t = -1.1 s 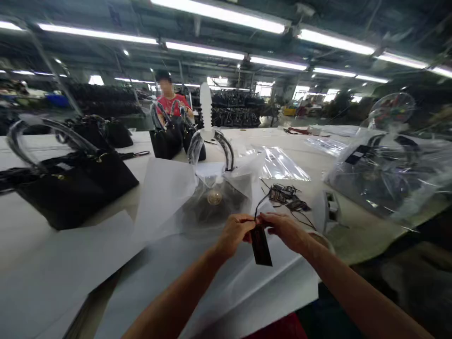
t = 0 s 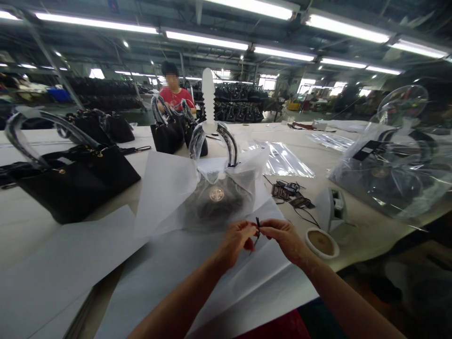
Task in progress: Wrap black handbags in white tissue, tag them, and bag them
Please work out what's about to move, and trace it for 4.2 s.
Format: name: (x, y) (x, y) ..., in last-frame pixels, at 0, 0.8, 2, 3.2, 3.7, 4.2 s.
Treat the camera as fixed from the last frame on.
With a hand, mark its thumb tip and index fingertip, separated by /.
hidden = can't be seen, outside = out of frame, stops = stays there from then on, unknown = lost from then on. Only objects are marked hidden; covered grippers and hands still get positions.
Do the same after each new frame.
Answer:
black hang tag with cord: (255, 240) (251, 240) (238, 248) hidden hidden (211, 211)
black handbag in white tissue: (217, 198) (217, 198) (216, 193) hidden hidden (210, 188)
left hand: (256, 229)/(259, 234) (250, 225)/(248, 225) (201, 204)/(210, 200) unknown
right hand: (260, 230)/(258, 230) (259, 242)/(255, 243) (225, 212)/(229, 220) unknown

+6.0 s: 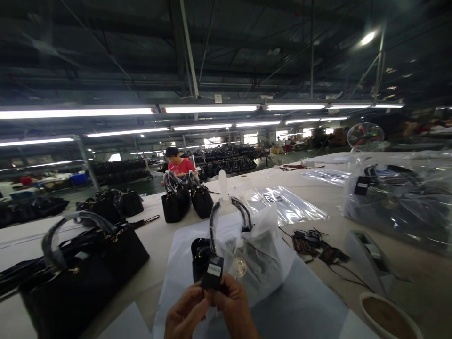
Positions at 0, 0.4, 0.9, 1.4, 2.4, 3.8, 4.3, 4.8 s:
black hang tag with cord: (213, 273) (210, 278) (215, 277) (215, 275) outside (224, 311) (235, 272) hidden
black handbag in white tissue: (235, 261) (235, 261) (235, 261) (235, 261) (235, 261) (244, 265) (270, 251) (256, 291)
right hand: (206, 292)/(208, 292) (201, 301)/(193, 306) (200, 311)/(201, 292) (206, 304)/(210, 300) (229, 302)/(231, 302) (241, 338)/(235, 321) (240, 276)/(239, 276) outside

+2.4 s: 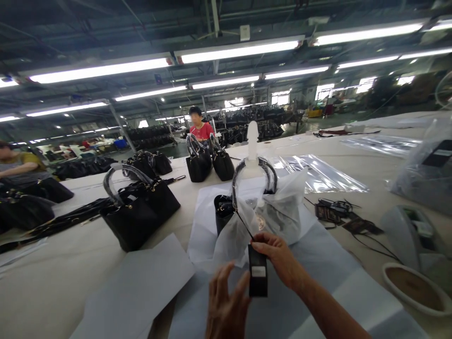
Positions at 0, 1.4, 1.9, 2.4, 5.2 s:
black hang tag with cord: (258, 270) (242, 250) (254, 224) hidden hidden
black handbag in white tissue: (256, 223) (263, 220) (294, 210) (272, 241) (265, 253)
white paper sheet: (131, 292) (131, 292) (131, 292) (131, 292) (260, 231)
left hand: (246, 289)/(249, 275) (275, 162)/(261, 159) (334, 200)/(305, 189) (277, 338)/(277, 337) (234, 264)/(243, 249)
right hand: (250, 244)/(251, 244) (256, 268)/(251, 258) (259, 228)/(257, 228) (305, 303)/(302, 295) (310, 257)/(284, 243)

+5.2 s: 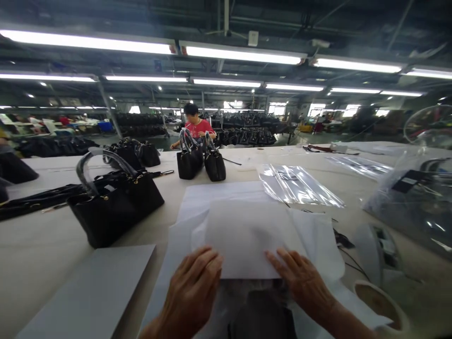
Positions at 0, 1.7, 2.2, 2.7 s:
white paper sheet: (246, 240) hidden hidden (260, 204)
right hand: (291, 268)/(267, 253) (274, 195)/(278, 197) (272, 194)/(279, 194) (250, 180)/(259, 180)

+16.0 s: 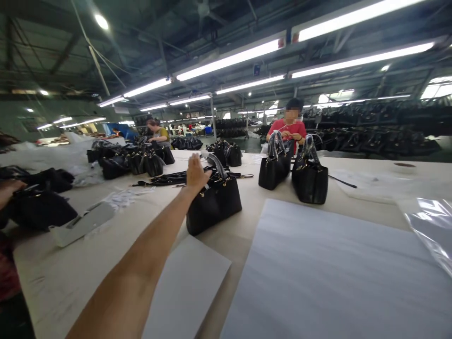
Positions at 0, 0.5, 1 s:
black handbag with plastic-covered handles: (214, 203) (221, 205) outside
left hand: (210, 172)/(202, 155) (222, 147)/(216, 151) (329, 141)/(308, 135)

